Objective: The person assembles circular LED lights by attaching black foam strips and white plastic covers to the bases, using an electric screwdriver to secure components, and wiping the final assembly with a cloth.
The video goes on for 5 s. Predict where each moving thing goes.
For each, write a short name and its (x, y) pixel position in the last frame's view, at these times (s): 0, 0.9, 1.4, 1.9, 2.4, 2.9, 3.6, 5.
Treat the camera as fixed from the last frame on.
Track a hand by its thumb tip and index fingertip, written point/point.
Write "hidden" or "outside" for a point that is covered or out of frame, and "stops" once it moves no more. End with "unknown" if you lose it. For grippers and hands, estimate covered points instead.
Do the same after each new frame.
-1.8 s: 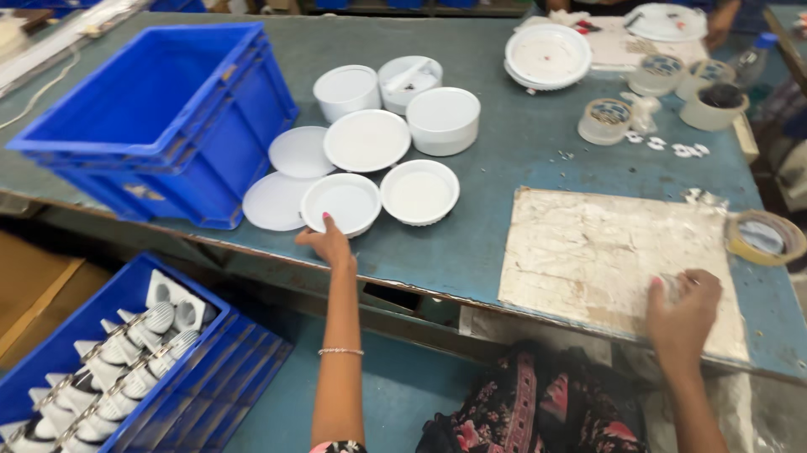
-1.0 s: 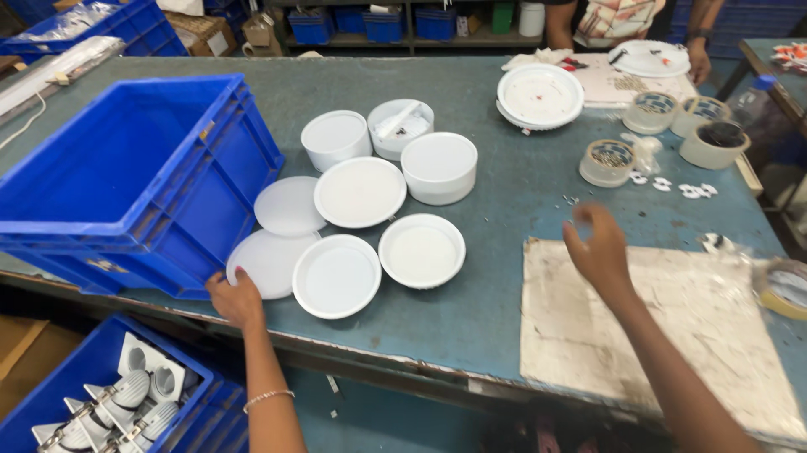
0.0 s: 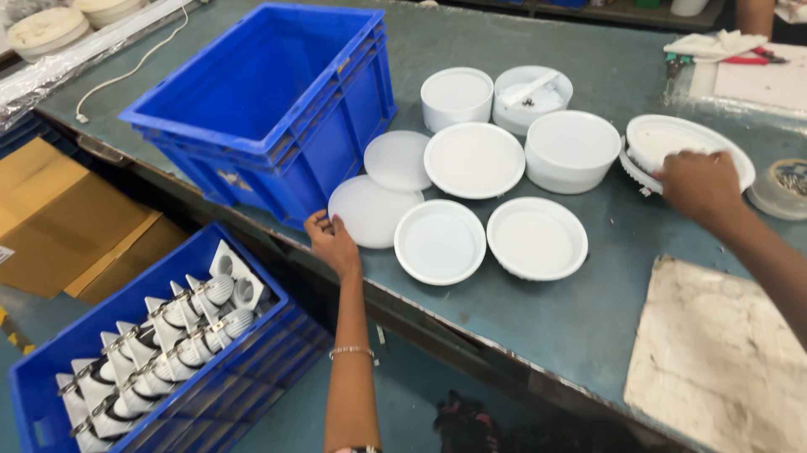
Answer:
large round white LED light base with black clips: (687, 147) (792, 418) outside outside outside outside outside outside
round translucent white diffuser cover: (372, 210) (340, 180) (537, 427) (607, 447) outside outside outside outside
large round white LED light base: (641, 174) (680, 181) stops
left hand: (336, 216)/(324, 213) (300, 178)/(290, 168) (472, 395)/(465, 386) (542, 412)/(530, 400) outside outside (744, 390)/(728, 387) outside
right hand: (660, 176)/(675, 178) outside outside outside outside outside outside outside

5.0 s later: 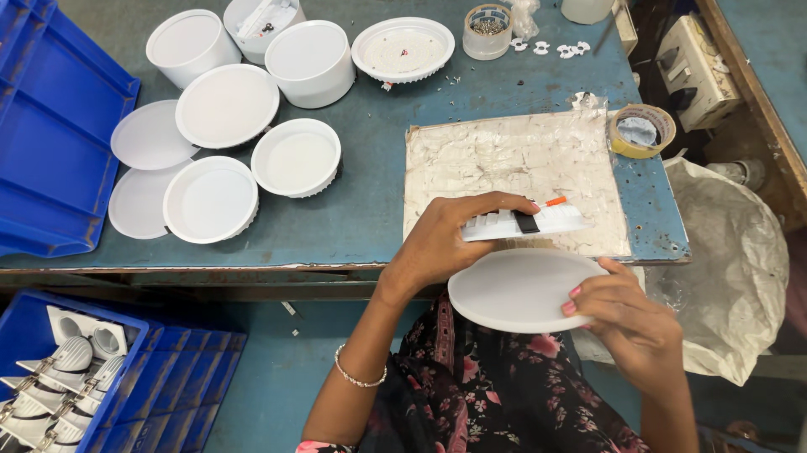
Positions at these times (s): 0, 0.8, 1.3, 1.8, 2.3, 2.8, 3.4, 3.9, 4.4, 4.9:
large round white LED light base with black clips: (522, 223) (513, 220) (504, 191) (500, 161) (498, 158) (485, 192) (513, 201) (502, 243) (499, 239) (495, 235)
round translucent white diffuser cover: (527, 291) (502, 272) (503, 225) (503, 197) (495, 203) (485, 194) (515, 216) (501, 261) (500, 257) (495, 253)
left hand: (510, 247)/(532, 205) (480, 242)/(517, 212) (500, 219)/(501, 179) (504, 196)/(500, 149) (494, 184)/(492, 145) (439, 173)/(430, 141) (504, 228)/(512, 185) (501, 264)/(509, 199) (498, 261)/(495, 187) (496, 260)/(484, 191)
right hand: (581, 320)/(575, 310) (550, 285)/(541, 270) (530, 232)/(534, 208) (516, 192)/(535, 171) (500, 192)/(529, 172) (542, 230)/(534, 208) (564, 226)/(584, 179) (518, 229)/(519, 221) (515, 200)/(526, 214) (509, 195)/(519, 210)

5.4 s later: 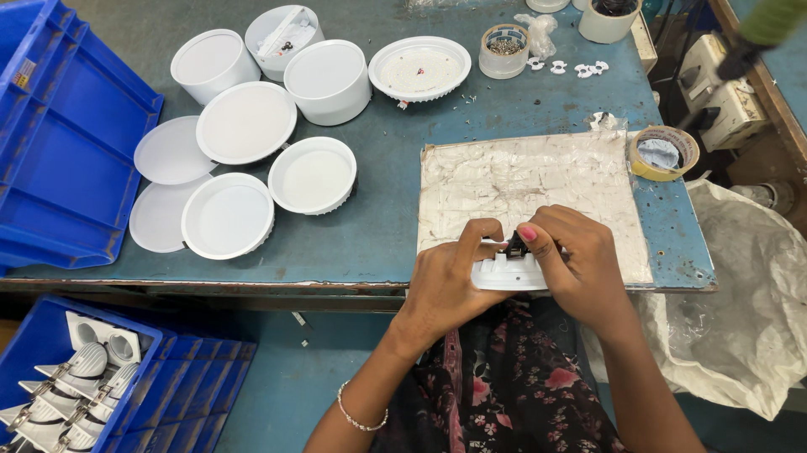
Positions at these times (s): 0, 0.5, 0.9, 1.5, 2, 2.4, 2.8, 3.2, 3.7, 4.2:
large round white LED light base with black clips: (511, 269) (514, 269) (523, 268) (526, 269) (526, 279) (528, 268) (529, 266) (519, 257) (516, 260) (514, 279)
round translucent white diffuser cover: (511, 284) (514, 284) (523, 282) (526, 283) (529, 295) (530, 284) (540, 293) (532, 290) (530, 285) (547, 331)
left hand: (519, 281)/(495, 231) (519, 281)/(494, 234) (504, 278)/(499, 241) (497, 285)/(515, 248) (506, 291)/(537, 244) (510, 285)/(539, 239) (511, 305)/(551, 263) (511, 311)/(536, 263) (508, 306)/(536, 252) (547, 350)/(567, 314)
right hand: (523, 225)/(535, 244) (522, 226)/(537, 245) (537, 221)/(550, 242) (538, 224)/(548, 244) (537, 223)/(544, 263) (536, 215)/(555, 250) (486, 93)/(484, 93) (478, 102)/(478, 100) (516, 156)/(517, 155) (480, 197)/(476, 193)

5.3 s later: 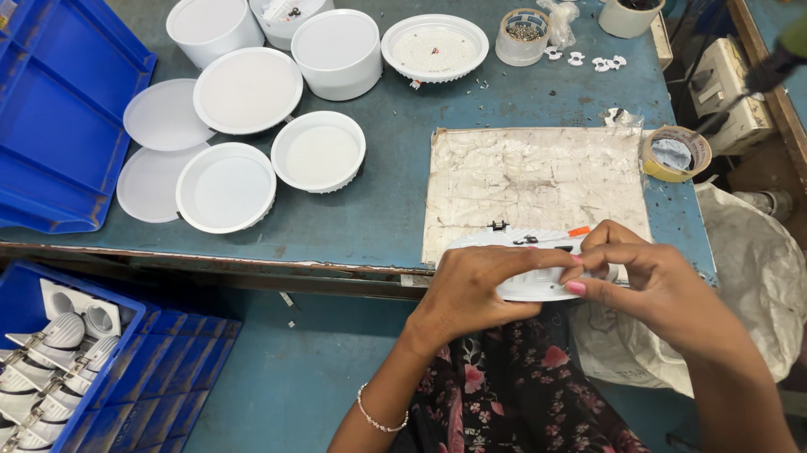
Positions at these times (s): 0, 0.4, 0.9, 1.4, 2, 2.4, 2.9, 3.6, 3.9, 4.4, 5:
large round white LED light base with black clips: (532, 262) (531, 266) (539, 270) (542, 274) (555, 270) (551, 265) (541, 257) (539, 253) (538, 255) (541, 256) (545, 255)
round translucent white diffuser cover: (536, 293) (540, 290) (544, 288) (544, 292) (560, 286) (556, 280) (545, 271) stops
green electric screwdriver: (782, 57) (782, 57) (782, 57) (782, 57) outside outside (793, 251) (753, 234) (751, 237) (747, 234) (712, 247)
left hand: (547, 304)/(573, 257) (563, 304)/(585, 249) (561, 303)/(584, 246) (556, 305)/(586, 249) (554, 301)/(580, 250) (546, 291)/(570, 245) (538, 284)/(564, 237) (539, 285)/(561, 233) (539, 286)/(562, 234) (543, 285)/(568, 234) (549, 284)/(574, 234)
right hand: (575, 291)/(565, 278) (573, 288)/(571, 281) (575, 280)/(599, 280) (573, 282)/(591, 282) outside outside outside outside outside outside (794, 205)/(793, 240)

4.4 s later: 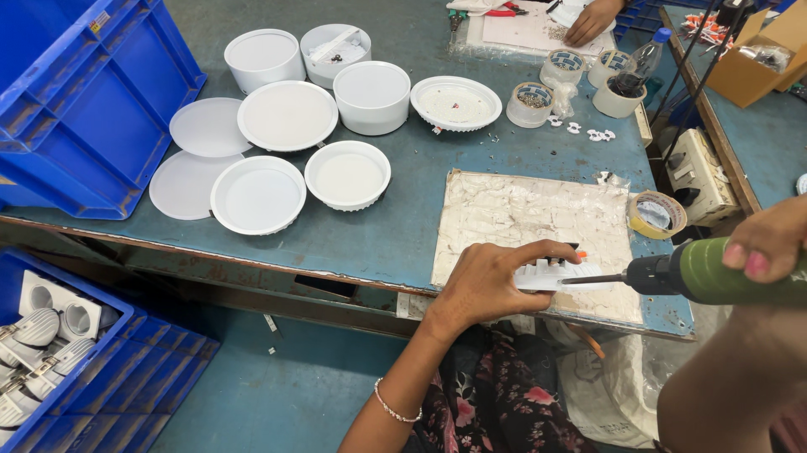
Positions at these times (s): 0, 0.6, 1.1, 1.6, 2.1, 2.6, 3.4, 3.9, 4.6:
large round white LED light base with black clips: (551, 272) (554, 272) (547, 266) (505, 263) (505, 281) (506, 293) (517, 292) (510, 283) (520, 269)
round translucent white diffuser cover: (552, 286) (554, 284) (552, 277) (505, 263) (505, 296) (508, 314) (534, 323) (530, 317) (532, 288)
green electric screwdriver: (716, 272) (689, 270) (798, 218) outside stops
left hand: (550, 298)/(574, 254) (555, 298)/(579, 255) (539, 288)/(552, 217) (447, 258)/(418, 219) (507, 304)/(482, 239) (497, 298)/(507, 258) (511, 310)/(529, 291) (505, 306)/(521, 287) (517, 278)/(528, 252)
right hand: outside/(791, 253) (746, 238)/(747, 265) outside/(779, 196) (574, 297)/(590, 264) (556, 313)/(546, 269) (530, 312)/(524, 283) (533, 207)/(517, 223) (491, 151)/(492, 147) (558, 258)/(552, 259)

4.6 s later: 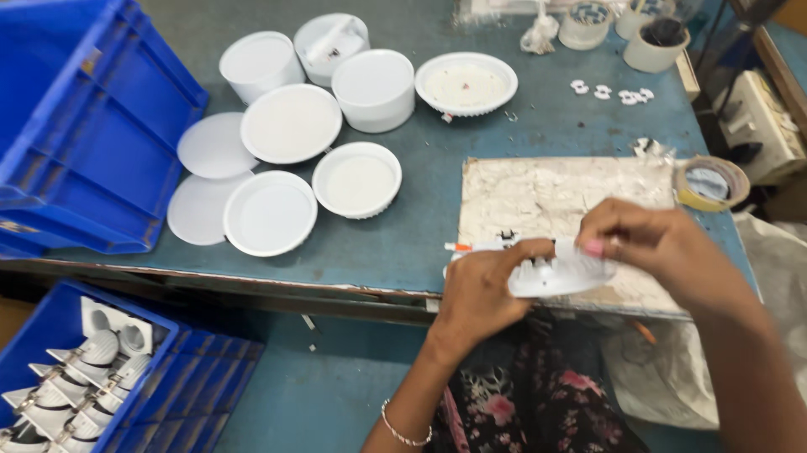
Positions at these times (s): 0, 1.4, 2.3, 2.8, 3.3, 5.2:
large round white LED light base with black clips: (542, 268) (567, 276) (554, 270) (550, 263) (545, 261) (455, 247)
round translucent white diffuser cover: (557, 288) (571, 292) (563, 283) (555, 275) (546, 275) (463, 257)
green electric screwdriver: outside outside outside (762, 304) (724, 297) hidden
left hand: (539, 277)/(549, 250) (581, 279)/(596, 244) (564, 278)/(554, 239) (565, 271)/(553, 234) (560, 270)/(552, 230) (452, 268)/(429, 233)
right hand: (585, 251)/(577, 250) (593, 279)/(598, 275) outside outside outside (759, 186)/(759, 186)

